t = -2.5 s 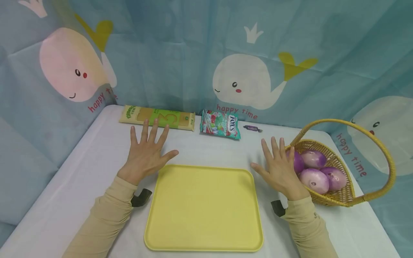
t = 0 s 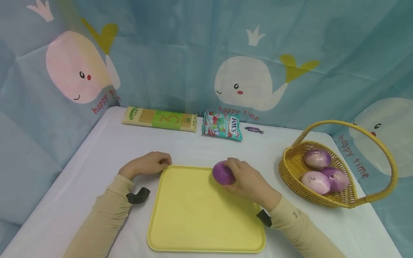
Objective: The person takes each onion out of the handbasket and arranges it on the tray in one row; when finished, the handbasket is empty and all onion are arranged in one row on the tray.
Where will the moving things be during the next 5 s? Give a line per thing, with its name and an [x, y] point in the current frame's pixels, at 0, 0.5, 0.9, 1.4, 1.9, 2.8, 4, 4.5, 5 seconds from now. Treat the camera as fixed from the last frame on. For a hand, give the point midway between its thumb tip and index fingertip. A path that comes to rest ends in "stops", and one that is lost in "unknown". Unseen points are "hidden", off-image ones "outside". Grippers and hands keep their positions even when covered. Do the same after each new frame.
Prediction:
dark purple onion: [224, 173] [207, 173] [189, 173] [172, 175] stops
pale lilac onion: [316, 183] [316, 183] [316, 183] [316, 183] [316, 183] [312, 182] [281, 152] [225, 175] [212, 175]
right hand: [220, 177] [202, 178] [182, 179] [166, 180] [165, 179] [312, 170] [278, 156] [220, 179] [208, 178]

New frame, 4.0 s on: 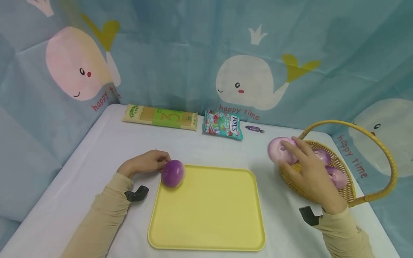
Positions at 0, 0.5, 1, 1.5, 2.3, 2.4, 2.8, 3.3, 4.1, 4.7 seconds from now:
pale lilac onion: [282, 151] [226, 174] [213, 174] [199, 174] stops
purple onion: [335, 178] [335, 178] [335, 178] [335, 178] [335, 178] [335, 178] [335, 178] [330, 178] [332, 168] [268, 154]
right hand: [279, 156] [221, 178] [208, 177] [195, 176] [192, 175] [195, 173] [252, 156] [331, 177] [330, 167] [266, 158]

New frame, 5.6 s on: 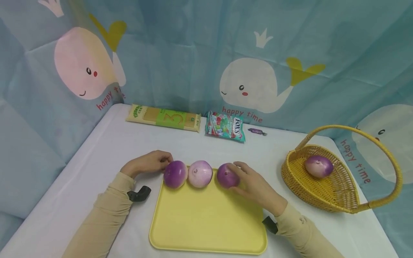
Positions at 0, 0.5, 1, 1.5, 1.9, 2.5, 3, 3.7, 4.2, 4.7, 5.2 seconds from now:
purple and white onion: [319, 166] [319, 166] [319, 166] [319, 166] [319, 166] [319, 166] [319, 166] [316, 164] [318, 164] [321, 162] [304, 155]
right hand: [225, 179] [220, 178] [219, 179] [219, 179] [218, 179] [217, 179] [218, 178] [303, 150] [313, 153] [317, 157] [303, 153]

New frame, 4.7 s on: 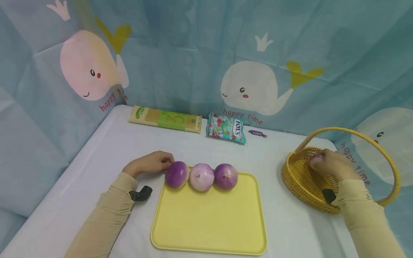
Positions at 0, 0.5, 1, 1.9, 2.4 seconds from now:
purple and white onion: [320, 163] [303, 156] [259, 172] [250, 178] [248, 177]
right hand: [317, 159] [302, 154] [258, 173] [247, 179] [245, 179]

